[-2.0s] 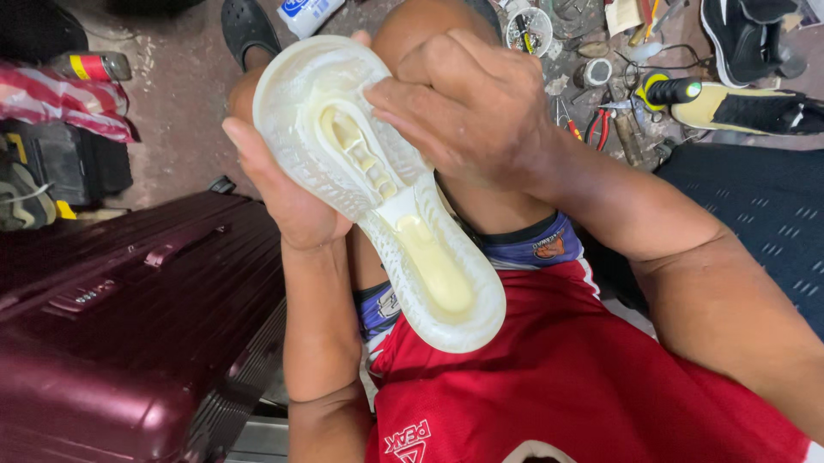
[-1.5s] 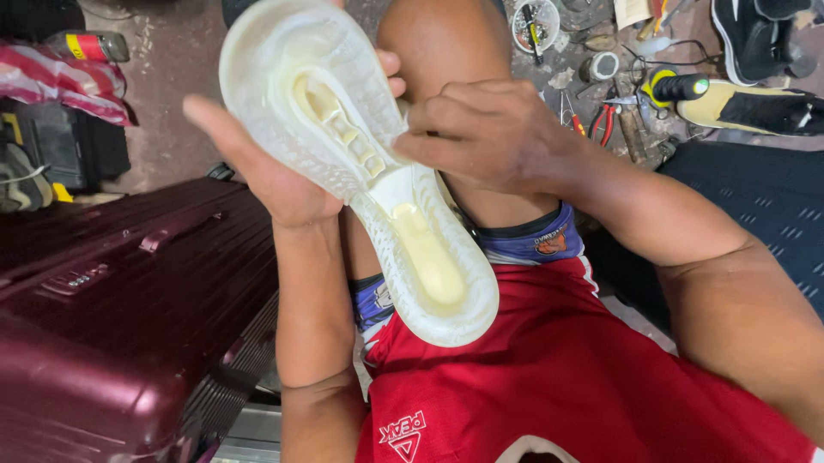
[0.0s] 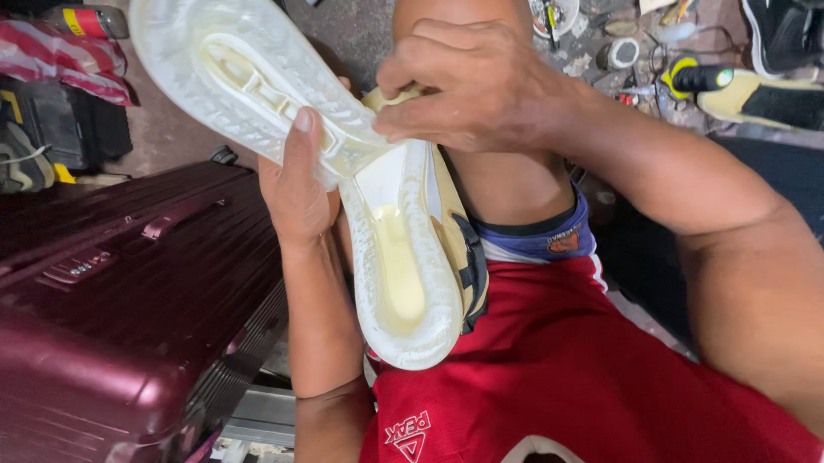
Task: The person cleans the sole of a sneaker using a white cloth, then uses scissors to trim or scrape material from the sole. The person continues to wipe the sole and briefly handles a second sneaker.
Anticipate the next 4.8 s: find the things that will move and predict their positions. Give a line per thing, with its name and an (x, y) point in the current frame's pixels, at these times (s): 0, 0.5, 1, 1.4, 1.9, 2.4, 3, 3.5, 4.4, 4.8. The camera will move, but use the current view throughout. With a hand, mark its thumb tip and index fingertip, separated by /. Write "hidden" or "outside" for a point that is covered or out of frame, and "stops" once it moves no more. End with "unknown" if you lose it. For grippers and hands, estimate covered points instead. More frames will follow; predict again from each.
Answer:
tan sneaker with peeling white sole: (380, 186) (383, 186) (384, 186) (383, 187) (390, 193) (371, 208) (362, 202) (355, 207) (408, 241) (391, 195)
small white cloth wad: (379, 131) (371, 123) (403, 145) hidden hidden hidden hidden hidden hidden hidden
left hand: (302, 111)/(310, 74) (277, 105)/(295, 72) (277, 104)/(298, 71) (280, 108)/(285, 74) (301, 108)/(307, 71) (244, 185)/(239, 48) (134, 137)/outside (130, 99)/outside (304, 131)/(377, 103) (325, 90)/(416, 95)
right hand: (404, 132)/(382, 125) (382, 135)/(374, 123) (438, 156)/(409, 141) (422, 145)/(419, 133) (451, 156)/(431, 151) (369, 144)/(347, 138) (247, 65)/(192, 51) (216, 137)/(200, 115) (366, 246)/(344, 241) (395, 296)/(385, 289)

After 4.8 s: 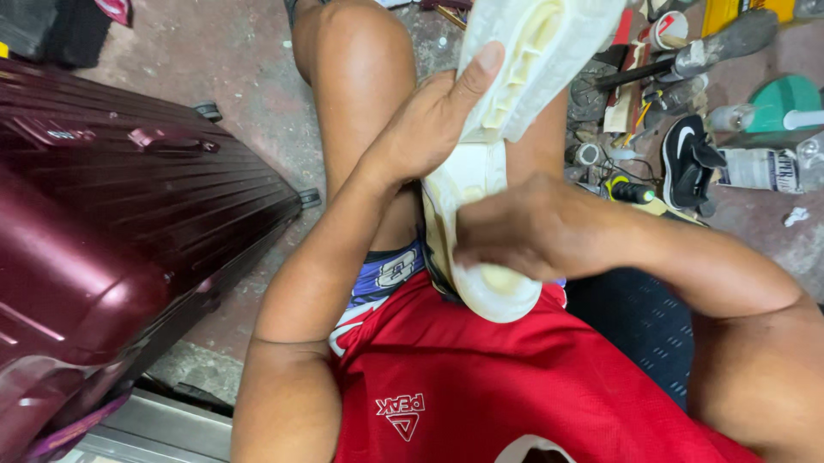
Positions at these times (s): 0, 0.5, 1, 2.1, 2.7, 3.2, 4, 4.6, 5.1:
tan sneaker with peeling white sole: (479, 167) (477, 176) (482, 225) (478, 174) (491, 178) (508, 172) (495, 180) (400, 134) (463, 162)
small white cloth wad: hidden hidden hidden hidden (604, 186) (595, 164) (584, 138) (581, 145) (730, 93)
left hand: (489, 49)/(520, 93) (524, 67)/(542, 113) (537, 71)/(564, 101) (497, 93)/(524, 96) (458, 97)/(481, 86) (483, 106)/(494, 81) (489, 150)/(476, 135) (310, 83)/(366, 58) (391, 73)/(433, 80)
right hand: (473, 253)/(465, 245) (496, 266)/(477, 259) (471, 206)/(456, 192) (543, 342)/(524, 310) (617, 183)/(613, 179) (611, 80)/(645, 61) (596, 145)/(586, 143) (592, 152)/(585, 148) (733, 103)/(729, 100)

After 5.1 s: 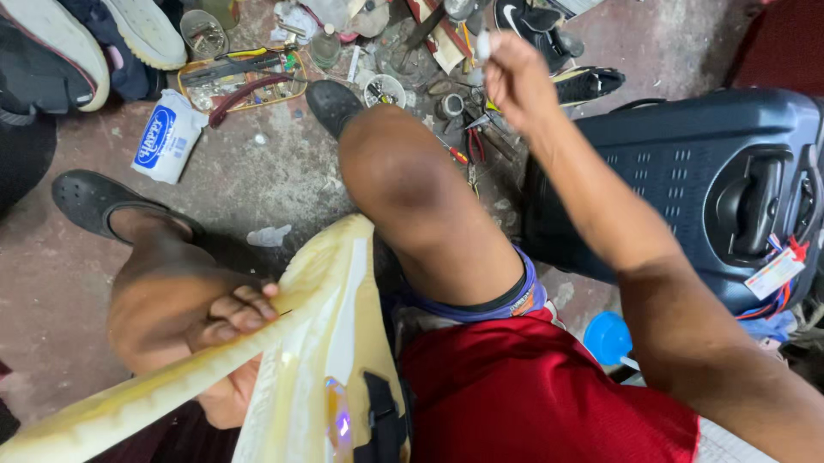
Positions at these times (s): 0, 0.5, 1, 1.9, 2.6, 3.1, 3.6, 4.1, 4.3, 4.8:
tan sneaker with peeling white sole: (322, 367) (338, 351) (315, 349) (279, 275) (288, 315) (404, 326) (397, 340) (426, 356) (428, 354) (433, 352)
small white cloth wad: (483, 46) outside hidden hidden hidden hidden hidden hidden hidden hidden
dark metal scissors: (482, 120) hidden hidden (483, 114) (485, 97) (486, 79) (480, 150) (428, 205) (420, 208) (431, 228)
left hand: (197, 380)/(233, 352) (217, 358)/(254, 330) (166, 367)/(193, 350) (127, 273)/(140, 237) (218, 277)/(227, 248) (326, 280)/(320, 266) (326, 253)/(259, 212) (379, 262)/(300, 205) (380, 262)/(304, 203) (380, 259)/(315, 202)
right hand: (492, 51)/(487, 52) outside unknown

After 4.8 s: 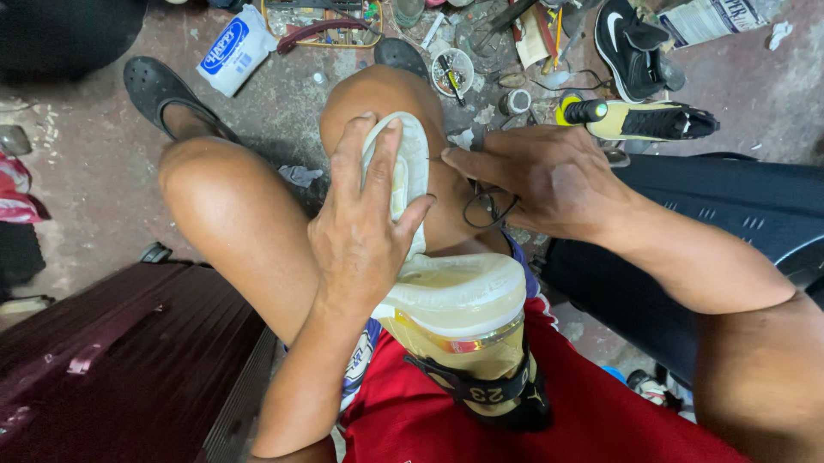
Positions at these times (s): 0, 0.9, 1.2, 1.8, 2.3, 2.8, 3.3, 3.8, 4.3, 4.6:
dark metal scissors: (487, 193) (487, 180) (488, 176) (494, 199) (496, 178) (486, 187) (492, 169) (493, 184) (495, 166) (497, 163)
right hand: (491, 191)/(448, 144) (488, 173)/(448, 142) (489, 180)/(450, 145) (490, 190)/(449, 159) (502, 169)/(451, 131) (504, 178)/(449, 131) (507, 178)/(452, 131) (504, 177)/(453, 138) (499, 170)/(451, 133) (499, 168)/(448, 130)

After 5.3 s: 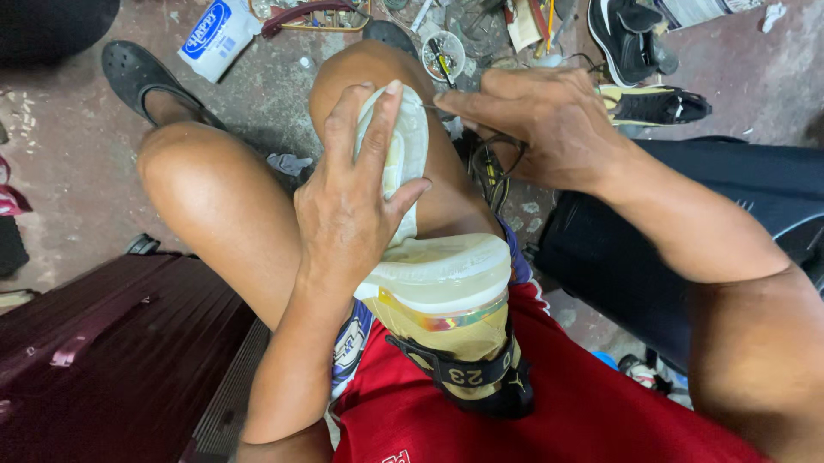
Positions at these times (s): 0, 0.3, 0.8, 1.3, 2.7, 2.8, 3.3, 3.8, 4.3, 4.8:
tan sneaker with peeling white sole: (438, 289) (435, 293) (429, 297) (438, 297) (461, 284) (463, 284) (449, 280) (445, 286) (435, 290) (444, 288)
dark metal scissors: (493, 144) (494, 147) (497, 150) (498, 173) (493, 165) (493, 173) (514, 165) (495, 144) (500, 143) (551, 134)
left hand: (425, 193)/(395, 87) (424, 196)/(391, 89) (422, 199)/(389, 89) (424, 197)/(392, 89) (427, 178)/(418, 91) (429, 176)/(420, 93) (428, 185)/(400, 73) (431, 193)/(396, 72) (428, 197)/(401, 70) (430, 163)/(409, 95)
right hand: (501, 146)/(452, 109) (501, 142)/(450, 111) (498, 137)/(444, 103) (502, 161)/(447, 128) (501, 164)/(460, 123) (498, 168)/(459, 125) (500, 152)/(468, 114) (486, 136)/(458, 102) (502, 128)/(451, 95) (523, 132)/(485, 102)

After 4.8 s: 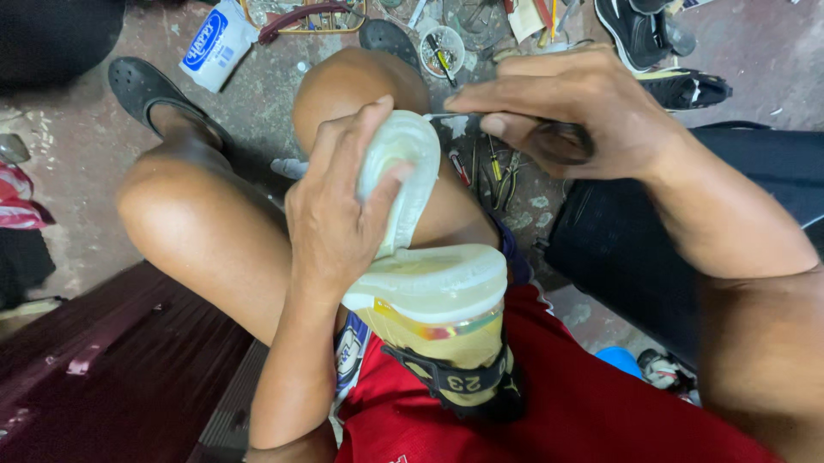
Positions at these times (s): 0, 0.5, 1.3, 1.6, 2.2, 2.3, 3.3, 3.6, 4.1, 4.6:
tan sneaker with peeling white sole: (431, 296) (434, 269) (420, 267) (419, 268) (417, 268) (416, 270) (415, 269) (414, 262) (426, 269) (414, 267)
dark metal scissors: (534, 131) (517, 157) (509, 163) (506, 163) (505, 160) (509, 171) (521, 166) (550, 146) (553, 118) (572, 120)
left hand: (411, 169)/(382, 104) (435, 111)/(413, 123) (433, 114)/(411, 118) (431, 114)/(409, 114) (433, 113)/(409, 112) (432, 114)/(408, 112) (432, 114)/(409, 112) (424, 109)/(404, 105) (482, 147)/(475, 111) (362, 92)/(356, 101)
right hand: (507, 130)/(463, 103) (531, 158)/(473, 111) (524, 158)/(462, 128) (518, 159)/(463, 128) (523, 161)/(469, 131) (522, 161)/(467, 135) (507, 166)/(461, 143) (518, 157)/(491, 141) (502, 137)/(472, 130) (519, 135)/(490, 119)

